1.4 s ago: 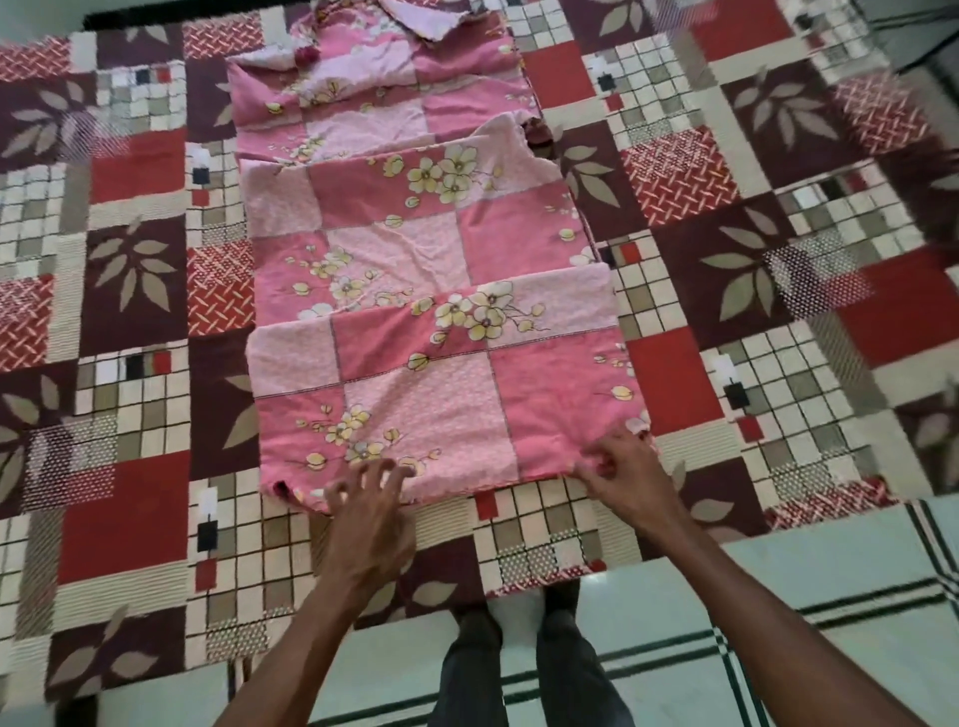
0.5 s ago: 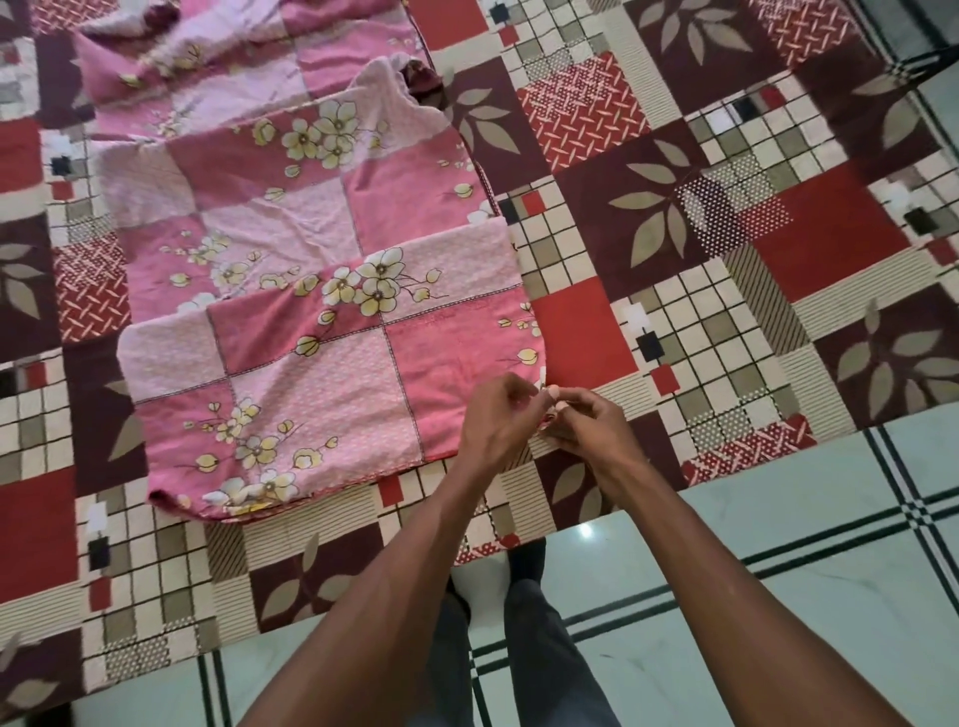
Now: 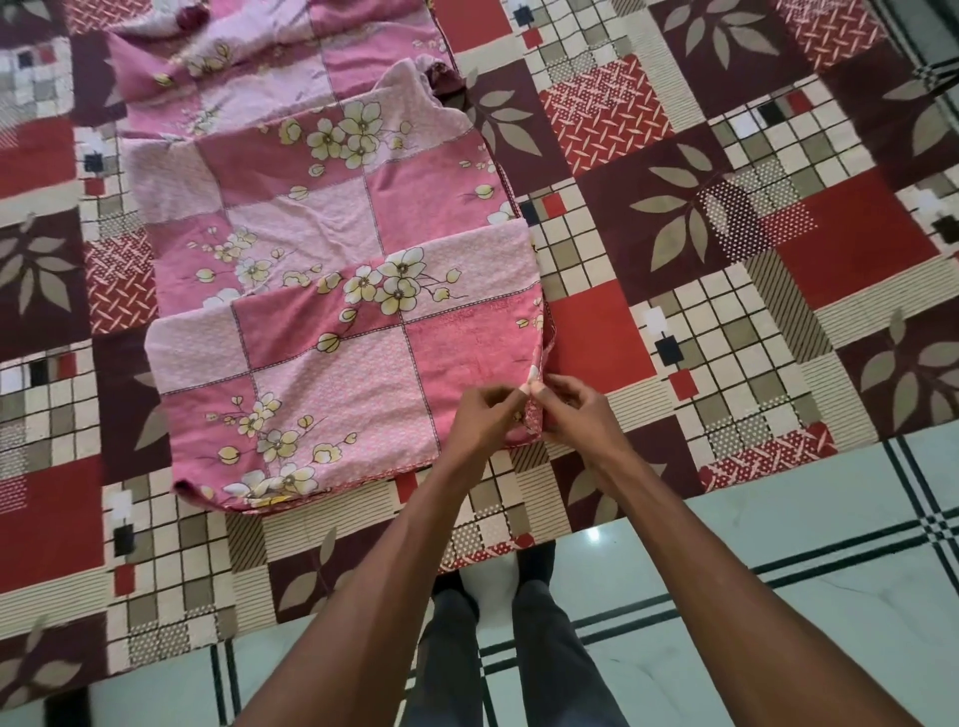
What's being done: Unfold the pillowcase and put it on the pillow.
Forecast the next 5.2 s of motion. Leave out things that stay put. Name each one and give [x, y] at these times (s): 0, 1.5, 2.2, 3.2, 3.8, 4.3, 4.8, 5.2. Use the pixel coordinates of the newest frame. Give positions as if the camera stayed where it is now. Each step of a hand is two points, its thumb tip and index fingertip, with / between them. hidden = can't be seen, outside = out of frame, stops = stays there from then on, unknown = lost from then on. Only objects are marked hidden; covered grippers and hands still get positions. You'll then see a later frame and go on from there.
pink and red floral sheet: [330, 262] [320, 255] [324, 228] [323, 166] [361, 129] [484, 145] [484, 163] [510, 177]
left hand: [532, 386]/[537, 399] [207, 437]/[201, 426] [395, 401]/[399, 379] [151, 103]/[165, 129] unknown
right hand: [534, 384]/[539, 377] [564, 427]/[562, 421] [408, 359]/[392, 345] [282, 289]/[276, 253] [379, 198]/[376, 184] [506, 220]/[502, 222] [463, 262]/[506, 234] [642, 215]/[631, 200]

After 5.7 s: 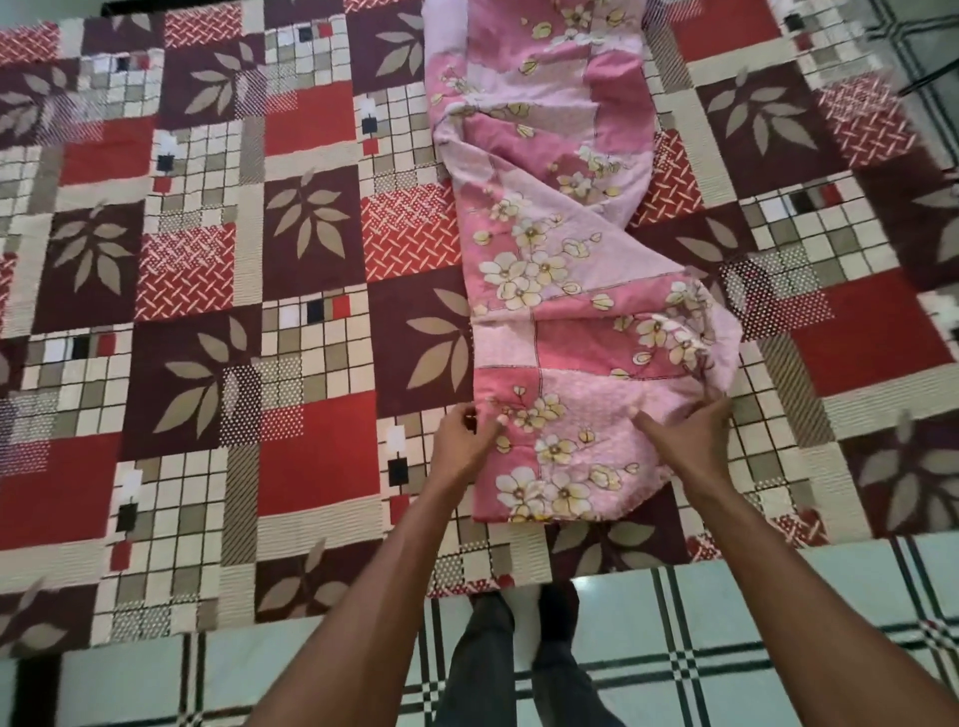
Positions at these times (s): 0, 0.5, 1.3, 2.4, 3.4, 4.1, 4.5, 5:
pink and red floral sheet: [562, 255] [576, 269] [571, 293] [566, 292] [494, 322] [515, 342] [530, 341] [528, 322]
left hand: [504, 415]/[492, 417] [528, 426]/[521, 421] [472, 535]/[495, 473] [472, 432]/[479, 421] [360, 516]/[363, 492] [262, 537]/[266, 529] [253, 542]/[246, 533] [354, 470]/[348, 457]
right hand: [631, 411]/[699, 403] [674, 425]/[722, 385] [514, 526]/[543, 468] [554, 491]/[536, 511] [375, 518]/[381, 500] [568, 456]/[549, 449] [604, 452]/[606, 442] [509, 439]/[513, 422]

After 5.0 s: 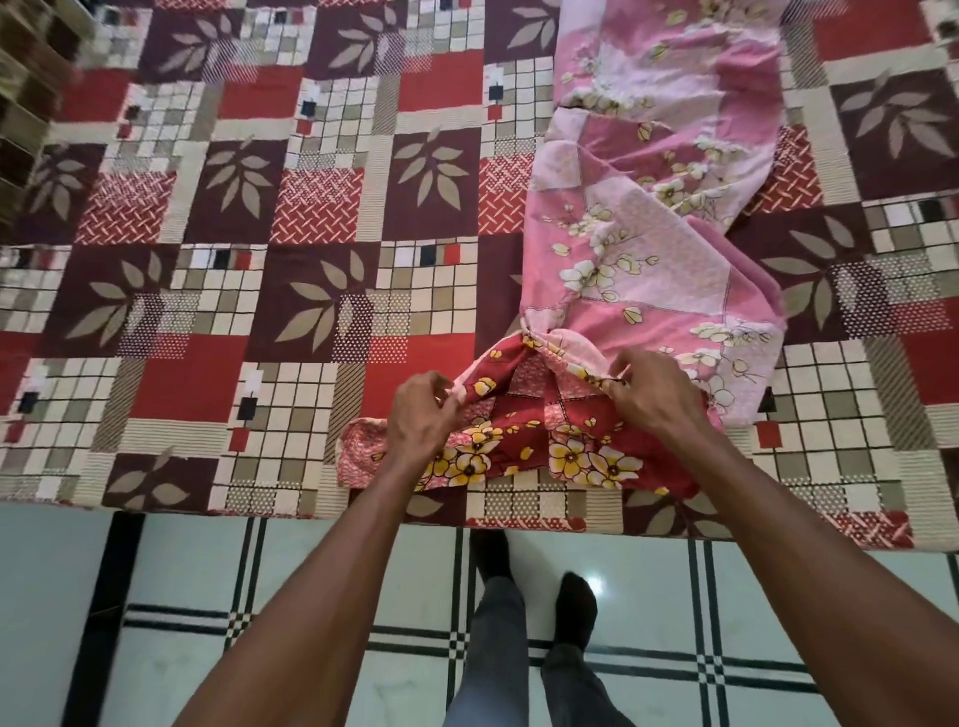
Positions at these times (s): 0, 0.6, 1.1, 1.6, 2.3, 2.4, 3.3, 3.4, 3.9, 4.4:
pink and red floral sheet: [644, 277] [625, 265] [622, 265] [599, 234] [590, 235] [589, 235] [593, 249] [591, 248] [598, 261] [609, 227]
left hand: [456, 394]/[450, 382] [485, 386]/[489, 379] [508, 381]/[493, 371] [350, 305]/[358, 303] [521, 352]/[509, 316] [496, 349]/[501, 347] [456, 317]/[463, 311] [445, 292]/[463, 303] [446, 241]/[470, 248] [355, 272]/[370, 268]
right hand: [607, 386]/[611, 372] [514, 365]/[513, 374] [515, 366]/[513, 370] [690, 250]/[680, 236] [508, 285]/[499, 300] [520, 286]/[514, 301] [535, 317]/[525, 328] [546, 355]/[537, 378] [500, 400]/[527, 399] [699, 394]/[742, 389]

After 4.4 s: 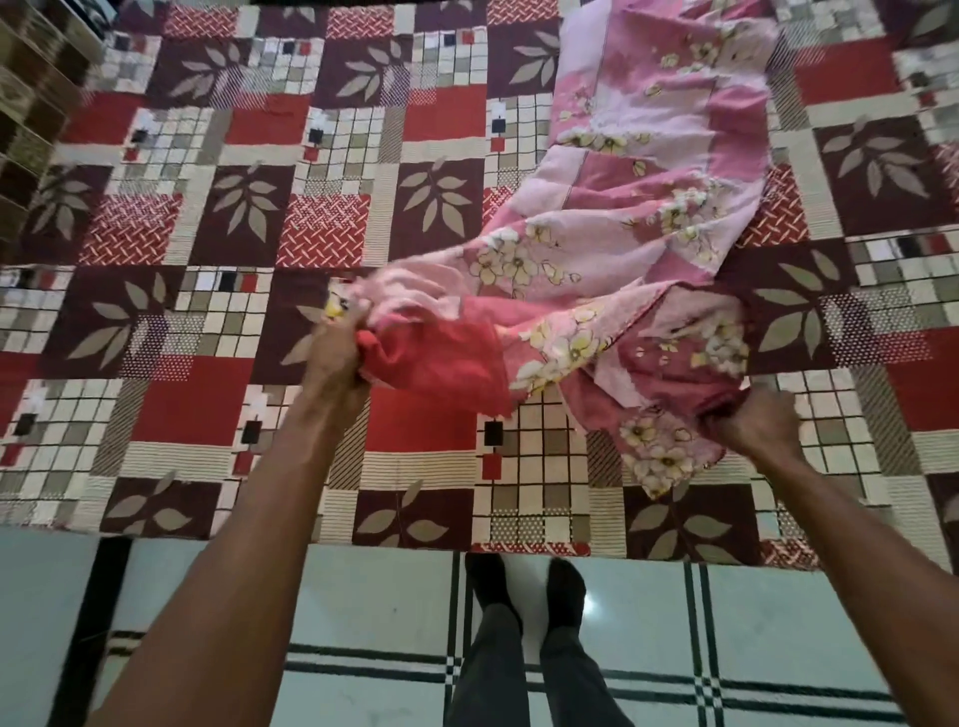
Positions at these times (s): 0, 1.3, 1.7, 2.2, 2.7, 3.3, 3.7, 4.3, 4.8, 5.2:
pink and red floral sheet: [614, 262] [608, 268] [591, 259] [591, 267] [573, 221] [563, 238] [575, 252] [563, 268] [560, 285] [585, 300]
left hand: [369, 302]/[384, 297] [378, 353]/[372, 360] [394, 377]/[367, 387] [491, 295]/[467, 297] [331, 238]/[332, 248] [468, 340]/[465, 331] [304, 342]/[305, 334] [450, 391]/[448, 358] [422, 377]/[427, 378] [404, 454]/[413, 442]
right hand: [699, 421]/[739, 416] [597, 355]/[630, 314] [515, 332]/[546, 289] [494, 302]/[503, 307] [766, 226]/[778, 229] [544, 358]/[553, 335] [773, 334]/[768, 317] [570, 368]/[553, 349] [554, 435]/[566, 400] [728, 478]/[731, 470]

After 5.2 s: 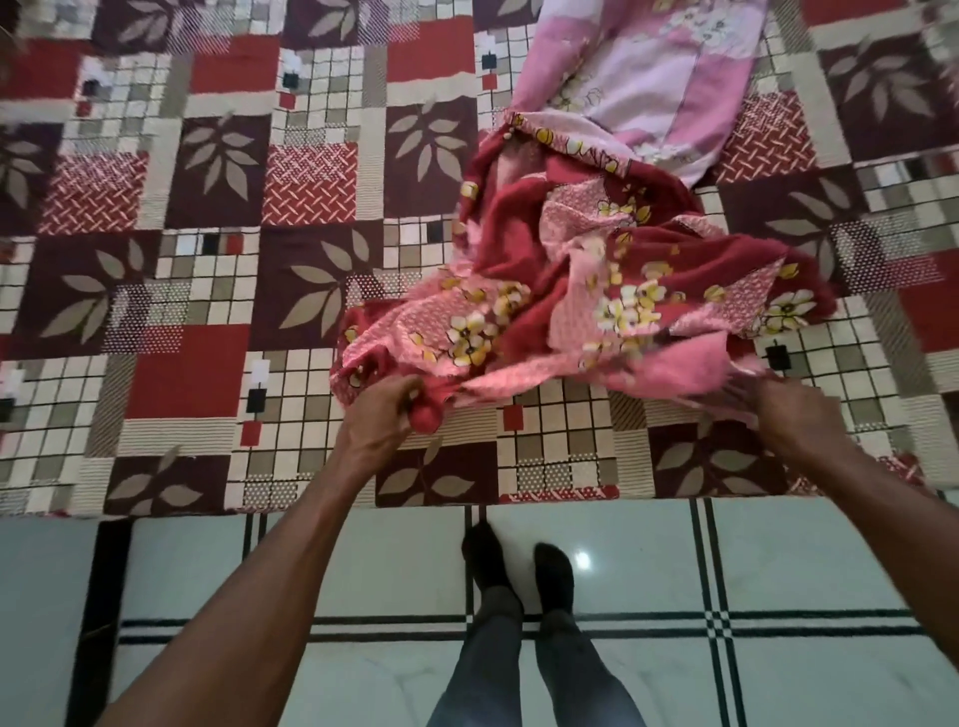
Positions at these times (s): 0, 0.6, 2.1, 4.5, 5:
pink and red floral sheet: [607, 232] [605, 265] [237, 328] [47, 369] [23, 363]
left hand: [425, 407]/[433, 395] [348, 348]/[338, 349] outside outside outside
right hand: [757, 407]/[759, 400] [528, 416]/[516, 374] [82, 256]/[58, 254] unknown

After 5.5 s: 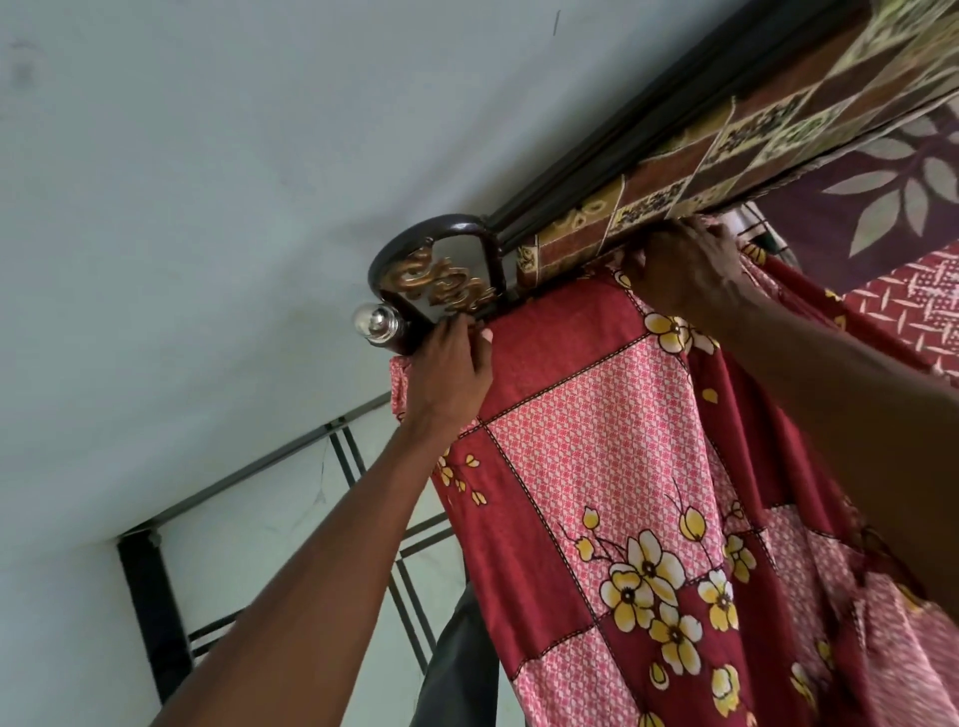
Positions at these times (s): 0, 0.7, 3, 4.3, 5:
pink and red floral sheet: [689, 495] [728, 515] [757, 460] [755, 494] [712, 596]
left hand: [487, 330]/[476, 331] [581, 332]/[578, 304] [635, 285]/[607, 260] [412, 447]/[407, 441] [442, 470]/[447, 470]
right hand: [628, 250]/[636, 247] [738, 266]/[731, 248] [796, 173]/[785, 177] [569, 452]/[569, 426] [531, 641]/[528, 626]

